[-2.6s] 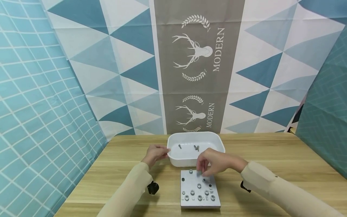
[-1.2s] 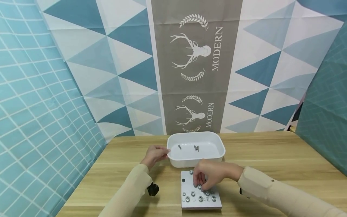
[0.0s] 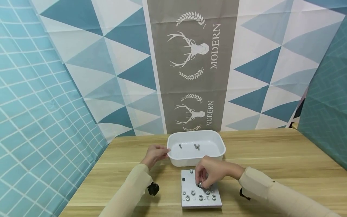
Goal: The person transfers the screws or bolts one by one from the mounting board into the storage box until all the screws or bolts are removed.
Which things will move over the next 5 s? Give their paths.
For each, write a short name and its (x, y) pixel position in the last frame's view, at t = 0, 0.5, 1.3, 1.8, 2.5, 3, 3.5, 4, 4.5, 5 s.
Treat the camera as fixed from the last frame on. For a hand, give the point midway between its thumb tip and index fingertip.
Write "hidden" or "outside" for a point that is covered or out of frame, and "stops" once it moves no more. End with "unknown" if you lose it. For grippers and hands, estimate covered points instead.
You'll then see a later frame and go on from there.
large silver bolt: (200, 184) (200, 185) (200, 184) (200, 184) (200, 178) (198, 170) (197, 162) (198, 153) (197, 147) (194, 142)
right hand: (198, 186) (198, 187) (197, 187) (198, 186) (197, 178) (196, 171) (196, 163) (197, 153) (195, 145) (192, 140)

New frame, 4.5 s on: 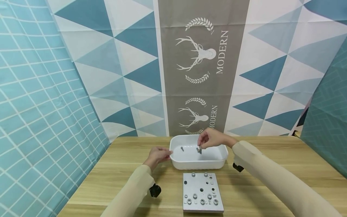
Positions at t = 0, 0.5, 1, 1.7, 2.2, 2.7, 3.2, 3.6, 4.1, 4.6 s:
large silver bolt: (201, 150) (198, 145) (194, 142) (189, 156) stops
right hand: (198, 148) (195, 143) (191, 141) (190, 144) (194, 150) (198, 158) (196, 166) (190, 176) (184, 183) (183, 186)

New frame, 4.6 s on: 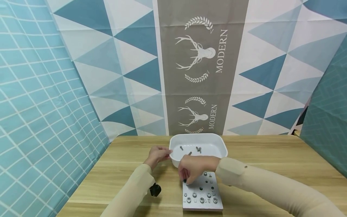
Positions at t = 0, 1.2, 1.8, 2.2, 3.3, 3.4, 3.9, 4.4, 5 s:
black screw: (185, 181) (185, 181) (186, 180) (185, 179) (190, 158) (191, 156) (193, 149) (192, 145) (191, 143)
right hand: (182, 185) (182, 182) (182, 181) (182, 177) (188, 157) (189, 155) (191, 148) (190, 143) (189, 141)

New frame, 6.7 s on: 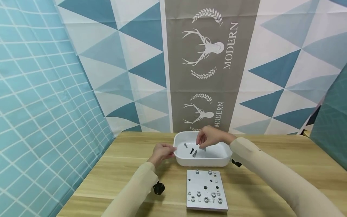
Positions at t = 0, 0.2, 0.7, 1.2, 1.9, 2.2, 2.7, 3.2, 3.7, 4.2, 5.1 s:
silver socket bolt: (220, 201) (220, 201) (220, 201) (220, 201) (220, 201) (220, 201) (221, 200) (220, 200) (221, 199) (221, 199) (220, 191)
right hand: (197, 147) (198, 151) (199, 166) (205, 179) (216, 197) (217, 201) (219, 204) (219, 205) (219, 204) (220, 203) (219, 194)

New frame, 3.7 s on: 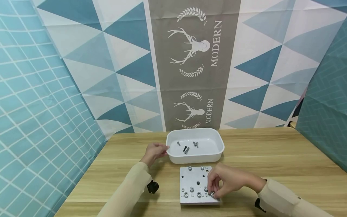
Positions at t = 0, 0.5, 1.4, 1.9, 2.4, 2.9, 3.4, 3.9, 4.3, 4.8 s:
silver socket bolt: (213, 194) (213, 194) (212, 186) (210, 178) (209, 163) (206, 155) (205, 149) (203, 144) (201, 141) (198, 139)
right hand: (210, 198) (211, 197) (209, 189) (208, 179) (207, 164) (205, 155) (202, 149) (201, 144) (198, 141) (197, 138)

